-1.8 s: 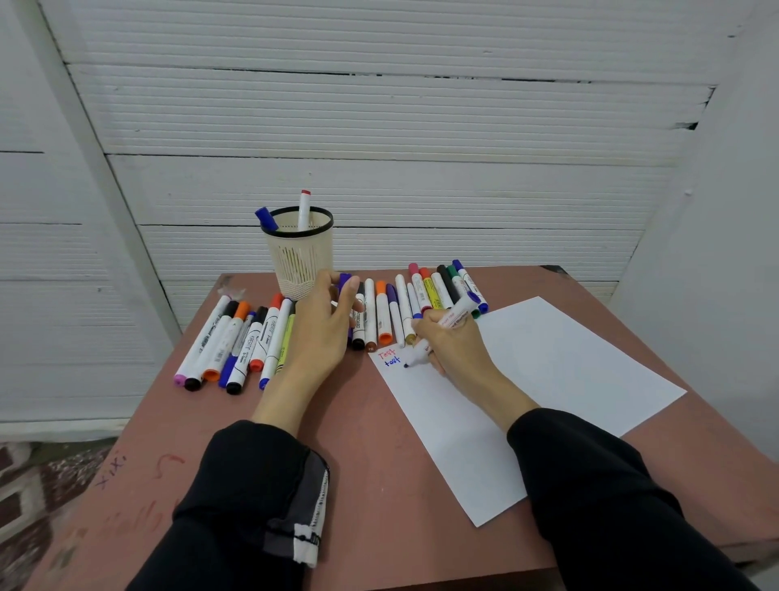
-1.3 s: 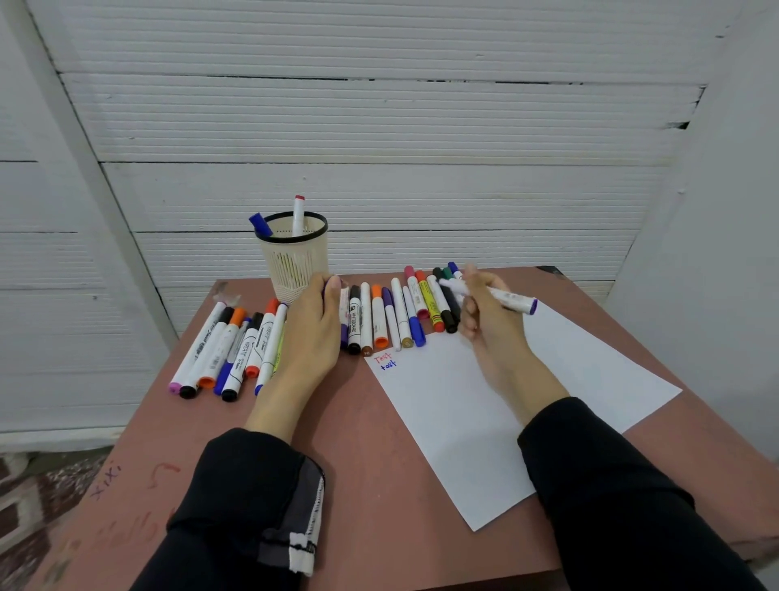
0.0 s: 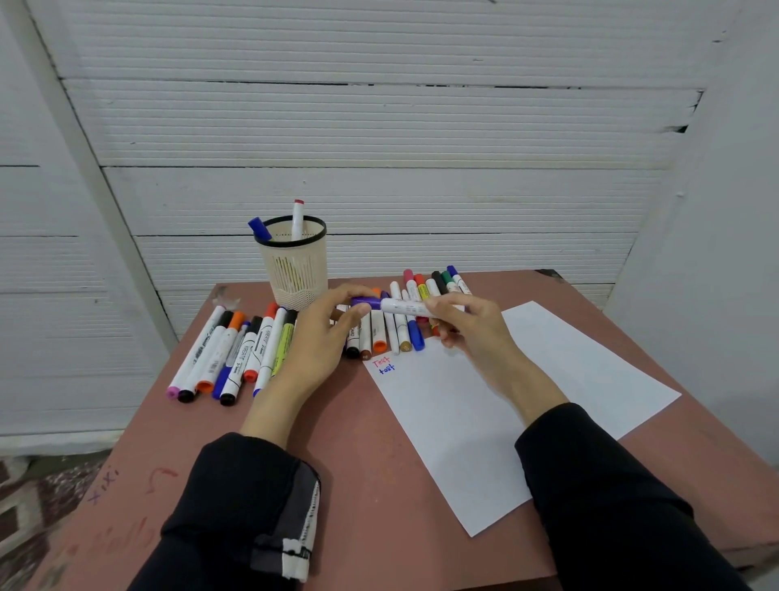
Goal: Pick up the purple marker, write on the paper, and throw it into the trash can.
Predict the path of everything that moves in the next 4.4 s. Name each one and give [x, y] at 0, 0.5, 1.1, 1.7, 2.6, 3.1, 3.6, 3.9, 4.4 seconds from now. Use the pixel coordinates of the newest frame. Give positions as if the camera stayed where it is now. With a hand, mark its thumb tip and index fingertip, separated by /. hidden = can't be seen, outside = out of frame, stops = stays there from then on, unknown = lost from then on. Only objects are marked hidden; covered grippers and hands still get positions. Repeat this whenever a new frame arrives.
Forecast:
purple marker with white barrel: [420, 308] [414, 316] [415, 332] [419, 325] [409, 305] [631, 289] outside [745, 564] hidden
purple marker cap: [365, 303] [391, 310] [396, 326] [399, 320] [366, 299] [578, 316] outside [730, 584] hidden
left hand: [366, 300]/[378, 292] [379, 303]/[383, 303] [385, 314]/[388, 320] [386, 308]/[387, 314] [350, 289]/[358, 293] [559, 298]/[562, 316] outside/[755, 426] [764, 414]/[732, 429] [751, 412]/[723, 424]
right hand: [428, 300]/[420, 304] [414, 320]/[408, 297] [397, 332]/[400, 312] [399, 324]/[395, 295] [423, 300]/[425, 293] [677, 235]/[652, 280] outside [737, 548]/[734, 556] [730, 558]/[717, 554]

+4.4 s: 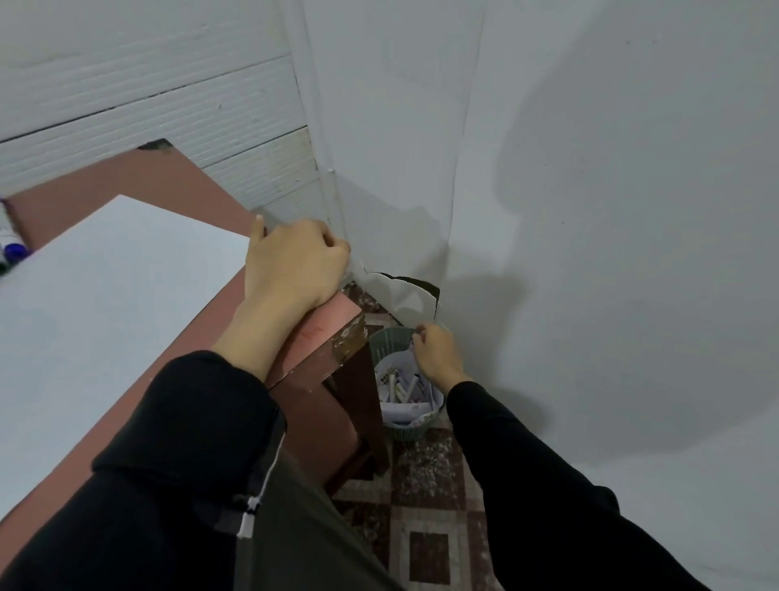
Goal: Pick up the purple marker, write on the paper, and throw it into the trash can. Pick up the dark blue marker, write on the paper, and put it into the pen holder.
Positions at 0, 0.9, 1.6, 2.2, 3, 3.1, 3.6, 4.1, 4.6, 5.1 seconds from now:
dark blue marker with white barrel: [7, 234] [7, 234] [7, 234] outside outside outside outside outside outside outside
left hand: [330, 227]/[328, 247] outside outside outside outside outside outside outside outside outside
right hand: [416, 333]/[413, 333] [5, 248]/outside [11, 240]/[23, 233] outside outside outside outside outside outside outside

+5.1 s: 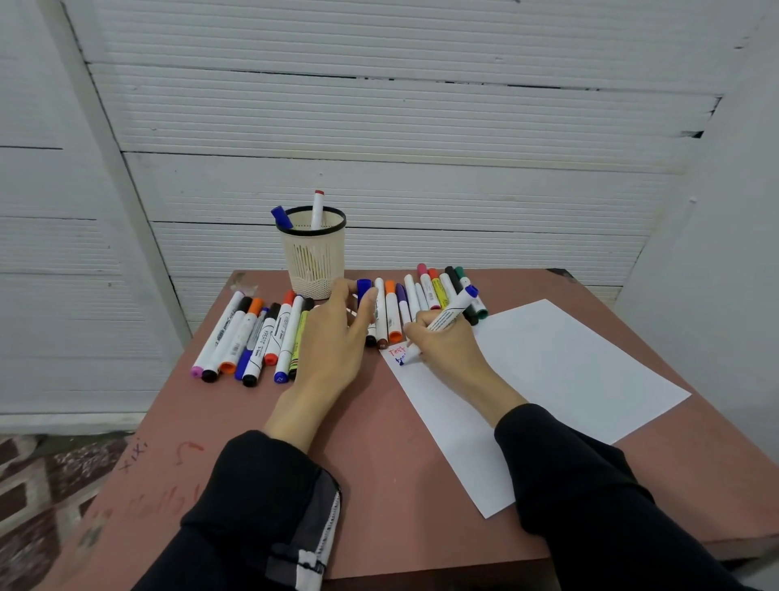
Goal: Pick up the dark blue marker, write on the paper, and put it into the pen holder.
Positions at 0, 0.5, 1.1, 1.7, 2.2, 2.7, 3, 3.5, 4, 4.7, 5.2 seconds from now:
dark blue marker with white barrel: [442, 322] [442, 322] [445, 317] [449, 315] [467, 309] [462, 299] [453, 300] [446, 298] [441, 301] [428, 294] [316, 230]
dark blue marker cap: [364, 288] [367, 289] [369, 291] [371, 293] [371, 292] [373, 302] [378, 307] [384, 306] [390, 309] [389, 289] [295, 216]
left hand: [373, 287]/[367, 292] [375, 287]/[368, 288] [380, 290]/[370, 291] [381, 293]/[373, 291] [382, 292]/[373, 291] [378, 305]/[380, 293] [380, 311]/[384, 292] [387, 310]/[388, 287] [392, 310]/[395, 291] [403, 285]/[402, 282] [306, 217]/[311, 212]
right hand: [408, 327]/[419, 337] [405, 325]/[421, 337] [413, 327]/[421, 333] [417, 319]/[417, 326] [431, 300]/[435, 314] [443, 290]/[437, 300] [433, 291]/[433, 301] [438, 283]/[439, 298] [432, 284]/[433, 301] [449, 285]/[454, 291] [384, 310]/[376, 309]

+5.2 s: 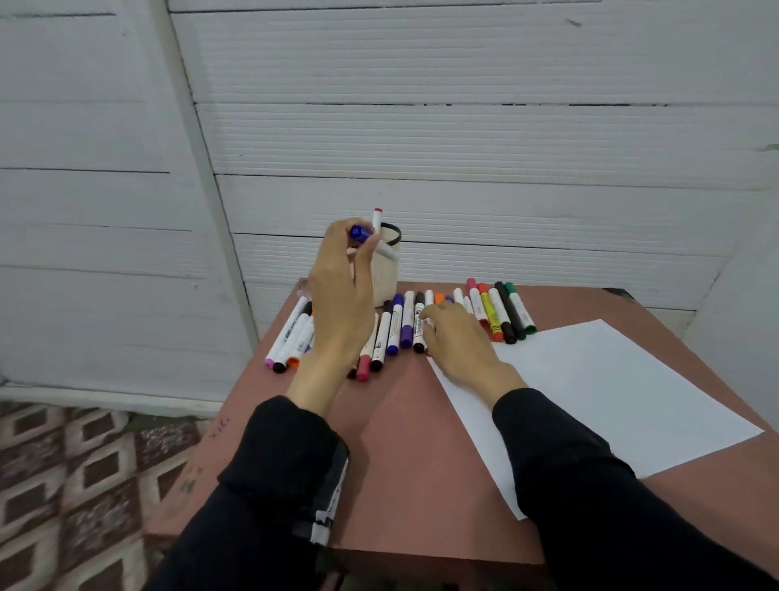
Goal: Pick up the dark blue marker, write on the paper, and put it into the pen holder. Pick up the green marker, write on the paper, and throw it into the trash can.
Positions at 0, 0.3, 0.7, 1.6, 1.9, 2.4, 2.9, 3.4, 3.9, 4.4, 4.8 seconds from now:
dark blue marker with white barrel: [376, 245] [357, 217] [367, 227] [359, 242] stops
dark blue marker cap: [359, 233] [341, 195] [365, 225] [354, 237] stops
green marker with white barrel: [521, 308] [521, 308] [521, 308] [521, 308] [531, 297] [552, 299] [523, 297] [510, 315] [503, 336] [533, 325] [549, 317]
green marker cap: [510, 288] [510, 288] [510, 288] [510, 288] [512, 286] [534, 279] [484, 281] [476, 323] [472, 331] [459, 292] [410, 288]
left hand: [368, 234]/[373, 230] [349, 199]/[351, 193] [372, 225]/[359, 217] [476, 331]/[466, 319] [482, 331]/[470, 318] [483, 332]/[475, 319] [481, 308]/[474, 285] [463, 323]/[465, 321] [442, 365]/[450, 303] [463, 291]/[461, 304] [418, 288]/[417, 288]
right hand: [432, 319]/[425, 319] [418, 320]/[414, 325] [421, 317]/[413, 314] [562, 314]/[566, 331] [529, 314]/[534, 310] [546, 317]/[549, 328] [548, 327]/[535, 314] [502, 325]/[501, 311] [476, 332]/[481, 318] [518, 302]/[515, 307] [495, 310]/[486, 309]

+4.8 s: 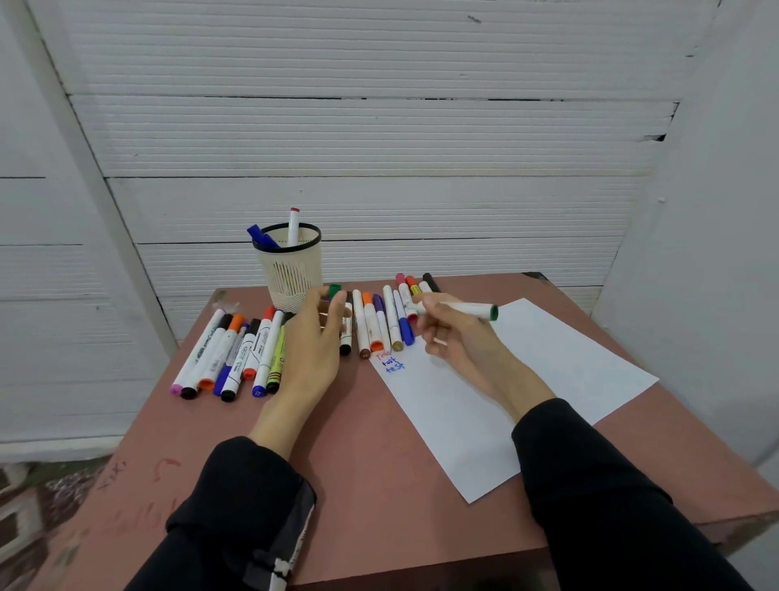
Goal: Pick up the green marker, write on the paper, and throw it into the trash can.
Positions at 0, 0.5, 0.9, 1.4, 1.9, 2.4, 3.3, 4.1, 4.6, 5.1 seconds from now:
green marker with white barrel: [459, 310] [425, 328] [422, 333] [425, 331] [428, 327] [442, 317] [417, 313] [409, 318] [410, 335] [407, 339]
green marker cap: [333, 290] [341, 295] [344, 297] [346, 299] [347, 298] [348, 298] [373, 320] [382, 317] [395, 332] [392, 335]
left hand: [339, 290]/[340, 290] [348, 294]/[346, 299] [352, 295]/[349, 298] [354, 297]/[350, 299] [353, 297]/[350, 298] [354, 296]/[350, 297] [379, 323]/[385, 306] [370, 315]/[373, 306] [381, 319]/[386, 323] [383, 320]/[386, 336]
right hand: [417, 305]/[410, 305] [396, 342]/[404, 348] [390, 344]/[395, 351] [394, 341]/[398, 338] [398, 335]/[406, 341] [407, 323]/[413, 326] [422, 303]/[415, 305] [416, 324]/[416, 310] [392, 338]/[398, 315] [394, 345]/[400, 324]

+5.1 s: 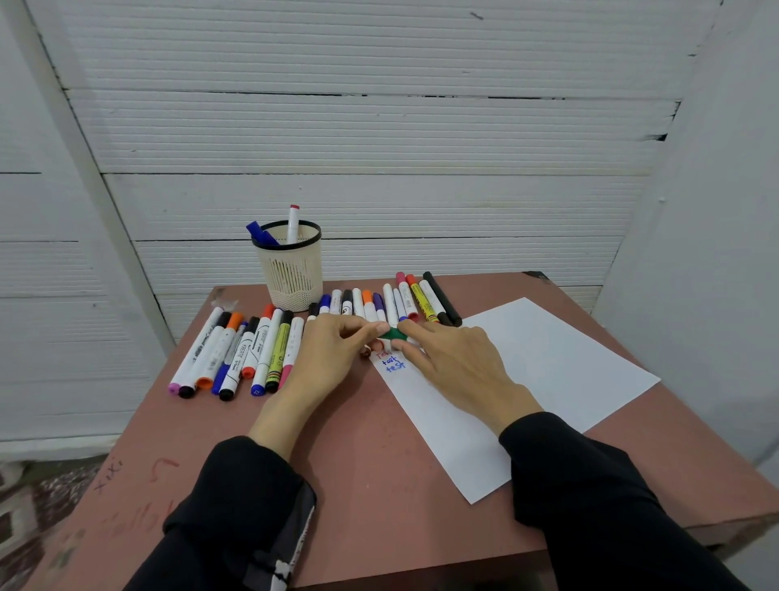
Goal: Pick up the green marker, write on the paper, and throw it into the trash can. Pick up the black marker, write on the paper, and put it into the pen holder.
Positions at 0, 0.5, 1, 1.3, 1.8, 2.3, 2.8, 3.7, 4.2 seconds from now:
green marker with white barrel: [408, 338] [412, 322] [435, 297] [547, 298] outside [710, 546] hidden hidden hidden
green marker cap: [393, 334] [384, 316] [393, 310] [516, 322] outside [703, 568] hidden hidden hidden
left hand: [384, 319]/[387, 335] [367, 304]/[377, 309] [370, 296]/[372, 315] [463, 307]/[462, 323] [730, 390]/[714, 390] [721, 405]/[692, 423] [718, 401]/[693, 414] [372, 325]/[373, 316] [371, 326]/[367, 318]
right hand: [394, 344]/[400, 323] [405, 324]/[416, 298] [465, 268]/[459, 293] [563, 261]/[573, 295] outside [712, 526]/[713, 533] [739, 529]/[719, 528] [472, 306]/[467, 305] [456, 306]/[459, 295]

